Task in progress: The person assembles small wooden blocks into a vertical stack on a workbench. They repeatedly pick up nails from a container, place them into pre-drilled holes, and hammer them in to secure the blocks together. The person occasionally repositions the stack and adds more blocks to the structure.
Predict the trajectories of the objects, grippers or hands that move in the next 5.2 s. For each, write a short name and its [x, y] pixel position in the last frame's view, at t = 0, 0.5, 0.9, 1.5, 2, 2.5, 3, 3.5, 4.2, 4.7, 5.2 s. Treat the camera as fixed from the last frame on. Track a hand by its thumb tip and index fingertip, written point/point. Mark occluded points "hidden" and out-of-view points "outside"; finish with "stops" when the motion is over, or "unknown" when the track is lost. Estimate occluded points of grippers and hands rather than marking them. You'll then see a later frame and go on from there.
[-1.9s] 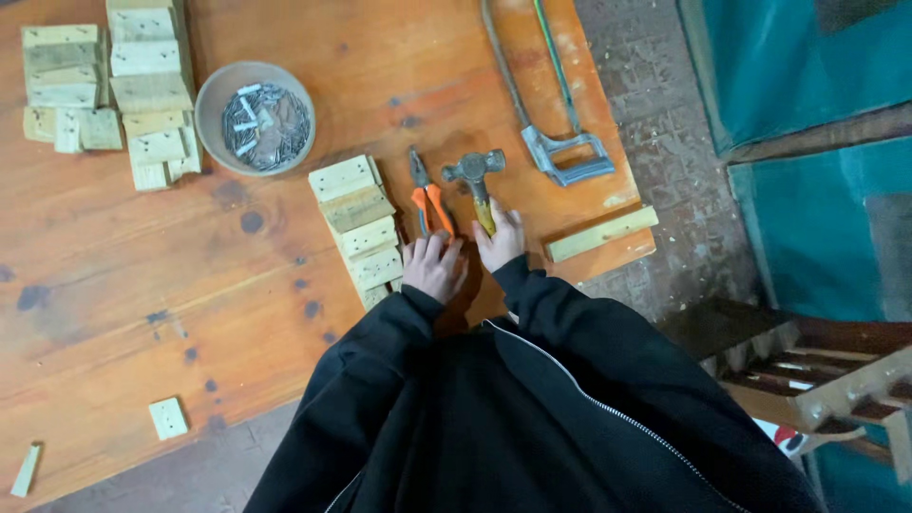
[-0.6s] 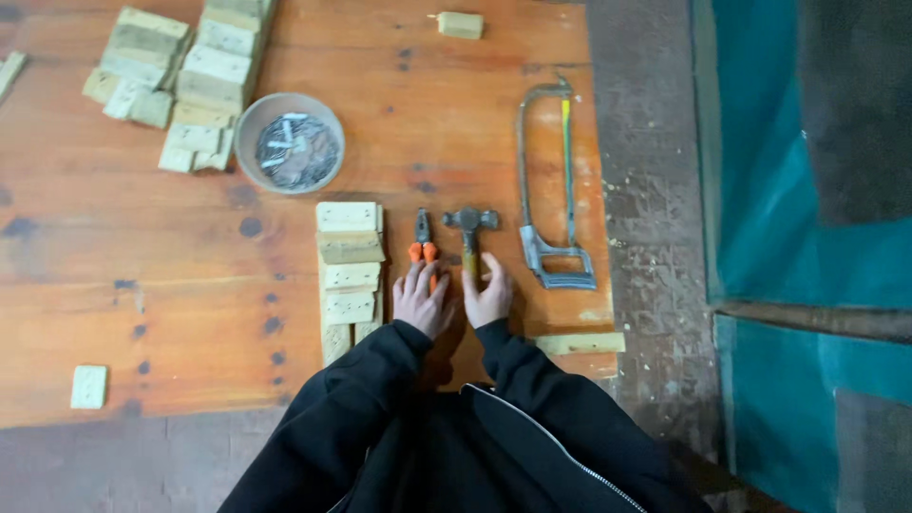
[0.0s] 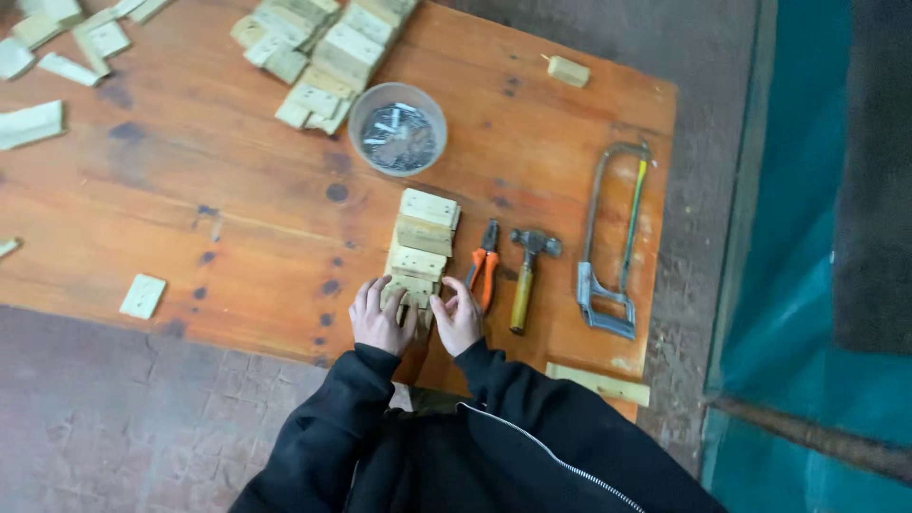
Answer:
small drilled wooden block: [142, 296] [142, 296] [142, 296] [145, 292] [176, 273] [301, 316] [403, 311] stops
left hand: [413, 303]/[405, 291] [284, 324]/[271, 312] [139, 360]/[119, 351] [128, 315]/[99, 296] [142, 296]/[122, 263] [261, 336]/[260, 304] [380, 324]/[374, 307] [390, 332]/[382, 307] stops
right hand: [435, 297]/[444, 279] [328, 305]/[340, 287] [173, 334]/[173, 330] [136, 307]/[103, 278] [158, 290]/[168, 245] [299, 334]/[322, 306] [398, 331]/[423, 310] [413, 338]/[425, 312] stops

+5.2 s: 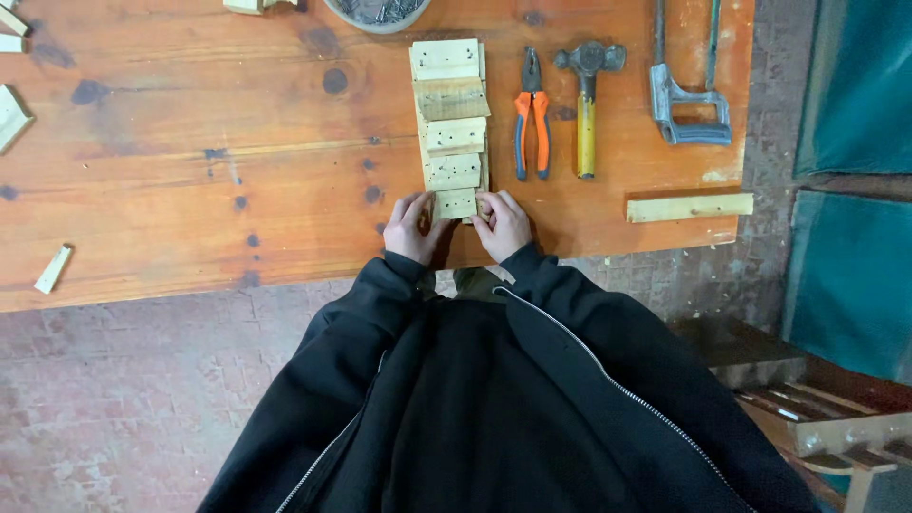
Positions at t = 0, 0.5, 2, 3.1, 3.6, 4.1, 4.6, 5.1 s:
small metal nail: hidden hidden hidden hidden [421, 44] [456, 140] [470, 197] [468, 198]
left hand: [446, 221]/[429, 193] [447, 225]/[430, 197] [383, 56]/[359, 15] [371, 60]/[362, 9] [411, 51]/[414, 46] [451, 150]/[449, 151] [451, 220]/[445, 212] [451, 213]/[452, 210]
right hand: [472, 217]/[476, 197] [472, 221]/[474, 198] [435, 30]/[433, 19] outside [426, 45]/[421, 34] [458, 142]/[458, 133] [475, 196]/[472, 193] [472, 196]/[467, 195]

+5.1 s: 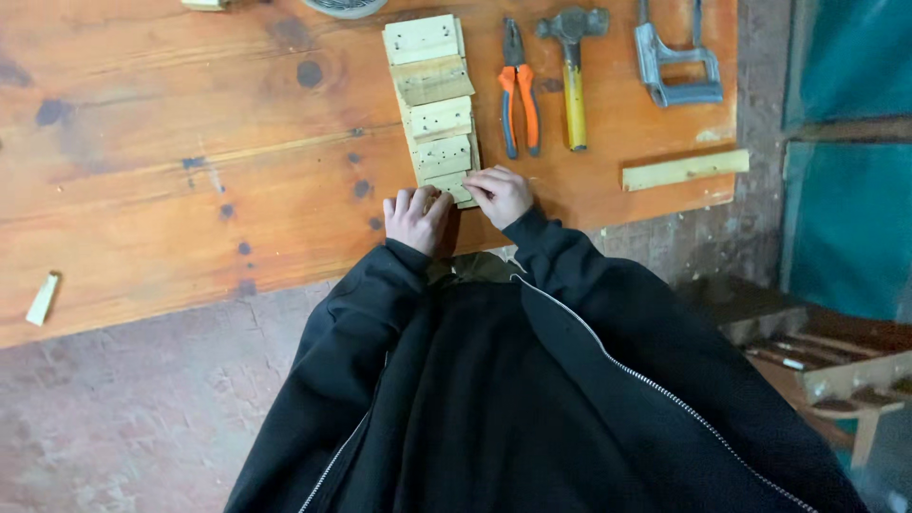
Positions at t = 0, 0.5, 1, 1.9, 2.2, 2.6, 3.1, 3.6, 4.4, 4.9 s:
yellow-handled hammer: [573, 74] [573, 74] [573, 74] [573, 74] [563, 76] [559, 76] [574, 110] [520, 172] [500, 204] [504, 202]
left hand: [446, 202]/[446, 200] [446, 204]/[447, 202] [454, 208]/[453, 208] [597, 194]/[597, 166] [599, 148]/[589, 102] [605, 148]/[586, 103] [586, 156]/[586, 131] [467, 207]/[464, 207] [464, 199]/[463, 202] [463, 198]/[462, 201]
right hand: [465, 183]/[461, 183] [465, 192]/[463, 192] [464, 194]/[461, 192] [569, 136]/[584, 119] [567, 121]/[590, 97] [583, 101]/[593, 85] [594, 139]/[598, 139] [535, 206]/[538, 201] [510, 240]/[521, 228] [511, 235]/[521, 222]

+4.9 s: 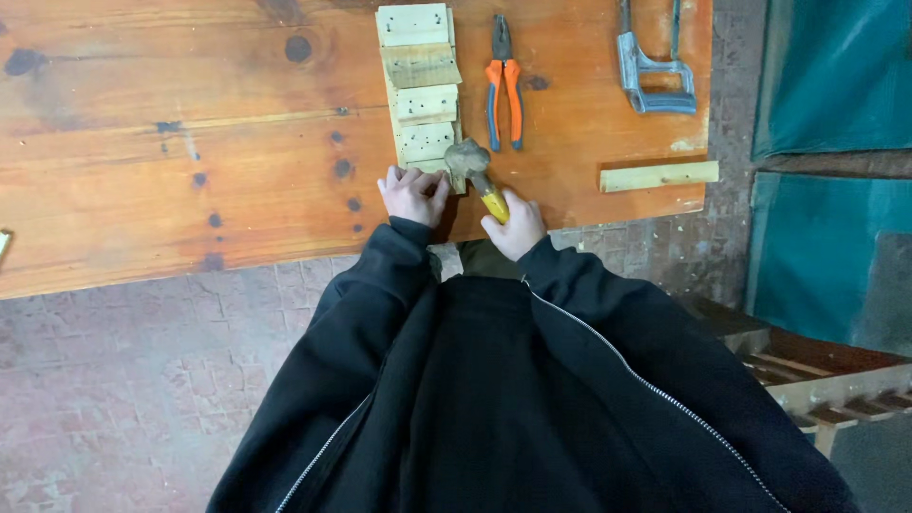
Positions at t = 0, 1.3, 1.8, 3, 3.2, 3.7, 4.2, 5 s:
yellow-handled hammer: [484, 190] [520, 155] [539, 121] [548, 82] stops
left hand: [444, 176]/[442, 179] [451, 171]/[451, 171] [452, 172]/[452, 171] [529, 143]/[527, 111] [530, 132]/[520, 107] [404, 101]/[393, 85] [342, 23]/outside [338, 18]/outside
right hand: [489, 219]/[500, 207] [517, 191]/[522, 188] [532, 149]/[550, 134] [539, 115]/[573, 77] [528, 137]/[537, 103] [454, 137]/[450, 125] [400, 37]/[395, 28] outside

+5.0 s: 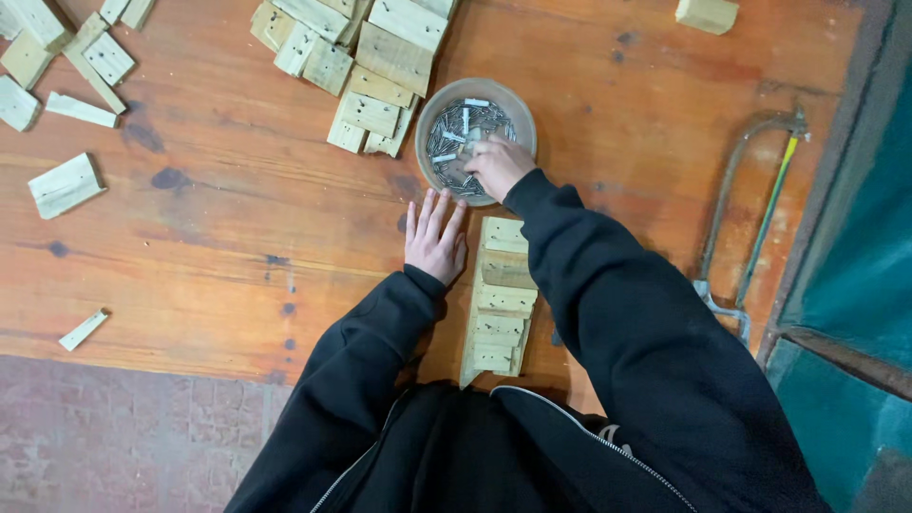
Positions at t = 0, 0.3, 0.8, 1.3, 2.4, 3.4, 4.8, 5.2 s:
small metal nail: hidden hidden hidden [481, 214] [512, 380] [488, 384] [486, 378] hidden
left hand: [463, 233]/[466, 201] [461, 232]/[466, 200] [460, 235]/[466, 202] [473, 238]/[469, 211] [494, 391]/[483, 369] [483, 384]/[477, 358] [483, 390]/[474, 367] [486, 397]/[481, 377]
right hand: [474, 173]/[468, 172] [468, 173]/[460, 172] [459, 182]/[456, 178] [488, 218]/[489, 197] [516, 380]/[513, 381] [489, 378]/[487, 383] [489, 377]/[487, 374] [521, 391]/[522, 387]

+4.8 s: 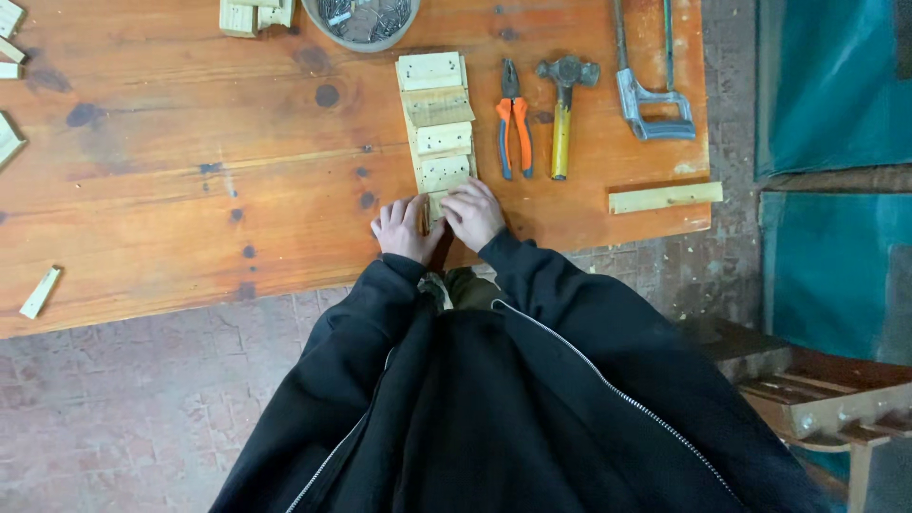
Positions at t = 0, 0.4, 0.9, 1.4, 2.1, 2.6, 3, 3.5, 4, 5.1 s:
yellow-handled hammer: [561, 113] [561, 113] [561, 113] [561, 113] [575, 99] [524, 171] [479, 226] [473, 219] stops
left hand: [442, 222]/[425, 198] [443, 220]/[429, 194] [526, 218]/[528, 190] [554, 176]/[561, 138] [577, 182]/[571, 153] [465, 198]/[459, 190] [439, 215]/[433, 207] [439, 207]/[438, 209] stops
right hand: [444, 206]/[440, 202] [473, 198]/[471, 189] [539, 188]/[547, 184] [561, 137]/[587, 122] [562, 119]/[584, 111] [521, 197]/[532, 202] [478, 252]/[487, 252] [472, 247]/[485, 247] [474, 250]/[483, 249] [468, 251]/[476, 238]

